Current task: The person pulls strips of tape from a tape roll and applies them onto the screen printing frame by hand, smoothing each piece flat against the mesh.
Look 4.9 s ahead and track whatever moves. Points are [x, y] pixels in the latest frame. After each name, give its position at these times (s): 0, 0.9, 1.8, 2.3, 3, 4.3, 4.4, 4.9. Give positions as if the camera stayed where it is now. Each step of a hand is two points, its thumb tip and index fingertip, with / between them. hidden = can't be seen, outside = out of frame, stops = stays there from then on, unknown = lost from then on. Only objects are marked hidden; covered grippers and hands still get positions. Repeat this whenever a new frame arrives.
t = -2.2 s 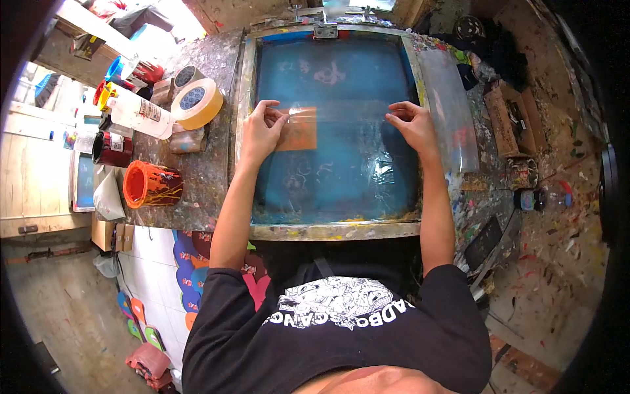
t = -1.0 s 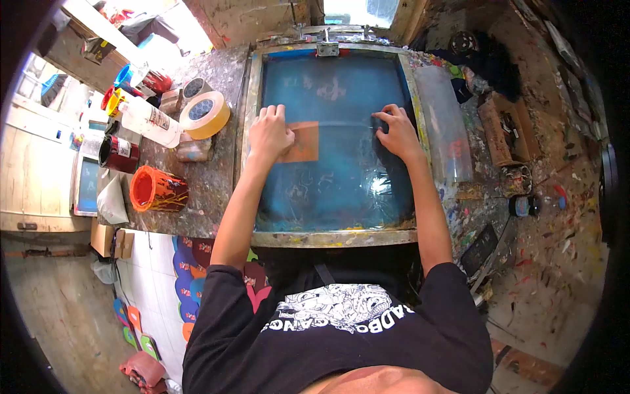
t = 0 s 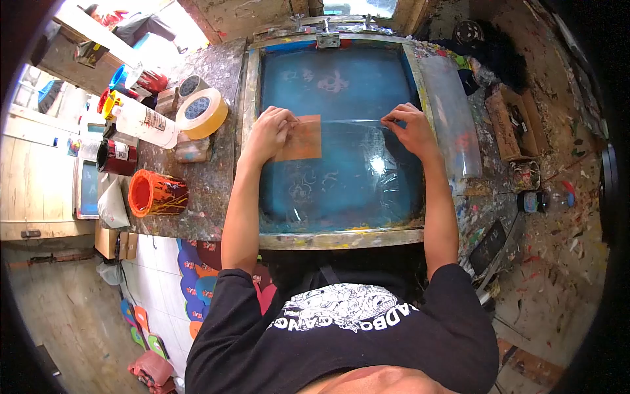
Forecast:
clear tape strip: [338, 122] [339, 133] [342, 138] [342, 139] [339, 139] stops
left hand: [290, 124]/[292, 122] [288, 133]/[287, 130] [288, 134]/[289, 132] [290, 131]/[289, 127] [286, 136]/[286, 117] [280, 128]/[280, 130] [280, 128]/[279, 130] [281, 132]/[278, 123]
right hand: [385, 123]/[385, 120] [389, 129]/[391, 125] [394, 134]/[395, 128] [393, 133]/[395, 128] [392, 128]/[391, 122] [395, 127]/[392, 123] [397, 127]/[395, 120] [400, 132]/[391, 127]

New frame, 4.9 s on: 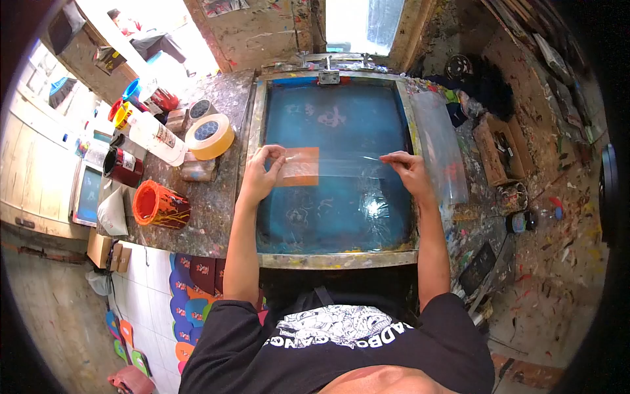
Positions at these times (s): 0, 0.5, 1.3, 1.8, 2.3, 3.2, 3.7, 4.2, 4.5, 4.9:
left hand: [283, 159]/[281, 151] [288, 164]/[286, 158] [292, 165]/[288, 163] [286, 166]/[287, 161] [288, 165]/[286, 161] [300, 174]/[295, 161] [295, 169]/[291, 160] [294, 167]/[302, 160] [284, 179]/[292, 172] [225, 150]/[213, 136]
right hand: [390, 162]/[382, 158] [384, 166]/[380, 158] [378, 167]/[379, 163] [377, 166]/[381, 164] [379, 168]/[388, 165] [375, 173]/[376, 157] [372, 173]/[366, 162] [372, 171]/[364, 162] [369, 177]/[363, 165] [264, 142]/[271, 119]

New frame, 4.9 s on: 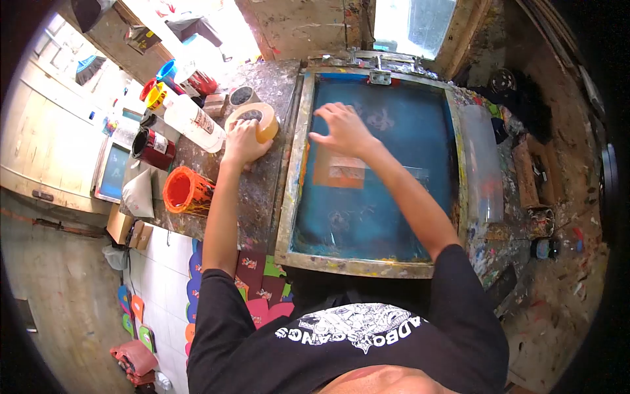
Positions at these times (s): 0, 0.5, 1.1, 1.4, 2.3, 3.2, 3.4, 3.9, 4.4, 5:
large yellowish tape roll: [253, 121] [250, 136] [302, 226] [283, 270] [256, 61] [264, 75] stops
clear tape strip: hidden hidden [420, 291] [468, 346] [444, 174] [417, 149] [409, 154] [415, 164] [423, 177] [422, 203]
left hand: [268, 141]/[256, 126] [272, 160]/[249, 139] [354, 300]/[369, 256] [335, 384]/[376, 377] [284, 60]/[282, 48] [385, 183]/[395, 161] [372, 177]/[379, 161] [372, 189]/[379, 173] [374, 179]/[380, 173] [368, 186]/[371, 174]
right hand: [312, 138]/[320, 115] [293, 136]/[292, 127] [503, 277]/[505, 270] [530, 314]/[538, 303] [485, 190]/[482, 179] [434, 134]/[428, 119] [434, 142]/[433, 129] [449, 158]/[449, 147] [467, 168]/[467, 155] [469, 204]/[469, 195]

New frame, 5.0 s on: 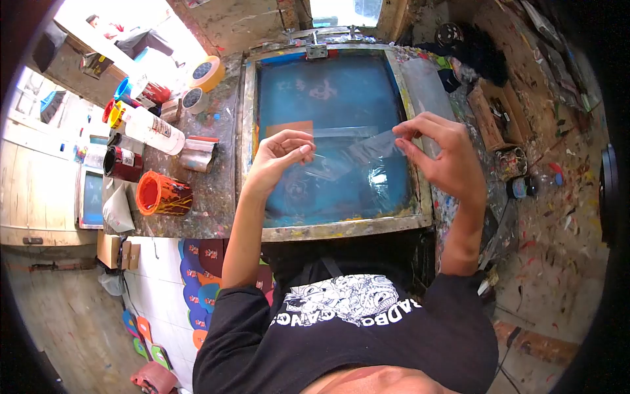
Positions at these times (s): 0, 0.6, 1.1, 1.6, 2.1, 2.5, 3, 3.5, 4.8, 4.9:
clear tape strip: [358, 153] [366, 161] [366, 170] [366, 175] [364, 178] [362, 172] [359, 176] [358, 175] [349, 180] [347, 182]
left hand: [307, 149]/[309, 138] [326, 179]/[328, 164] [317, 189]/[322, 174] [318, 189]/[323, 173] [317, 188]/[319, 181] [310, 184]/[312, 179] [310, 184]/[312, 173] [309, 189]/[313, 184] [303, 178]/[307, 169] [301, 176]/[306, 168]
right hand: [403, 142]/[401, 133] [410, 140]/[410, 133] [415, 148]/[414, 140] [417, 154]/[417, 146] [416, 158]/[416, 150] [415, 158]/[415, 151] [411, 159]/[411, 150] [409, 158]/[408, 150] [393, 200]/[393, 191] [392, 206]/[391, 196]

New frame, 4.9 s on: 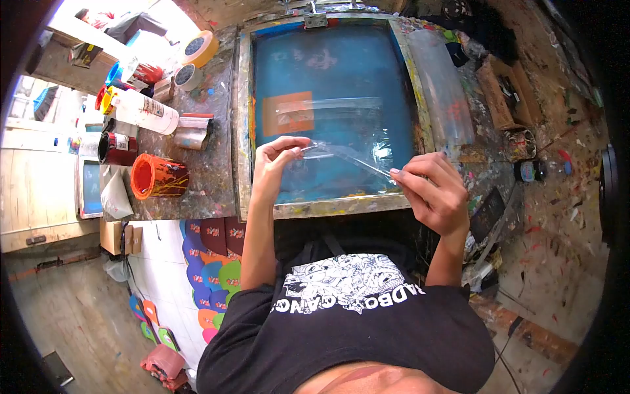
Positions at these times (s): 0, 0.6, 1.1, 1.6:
clear tape strip: [349, 157] [325, 181] [381, 162] [334, 113]
left hand: [300, 150]/[305, 141] [263, 124]/[267, 122] [371, 214]/[393, 182] [285, 150]/[293, 138]
right hand: [399, 183]/[398, 174] [390, 230]/[389, 223] [409, 137]/[407, 122] [397, 76]/[397, 73]

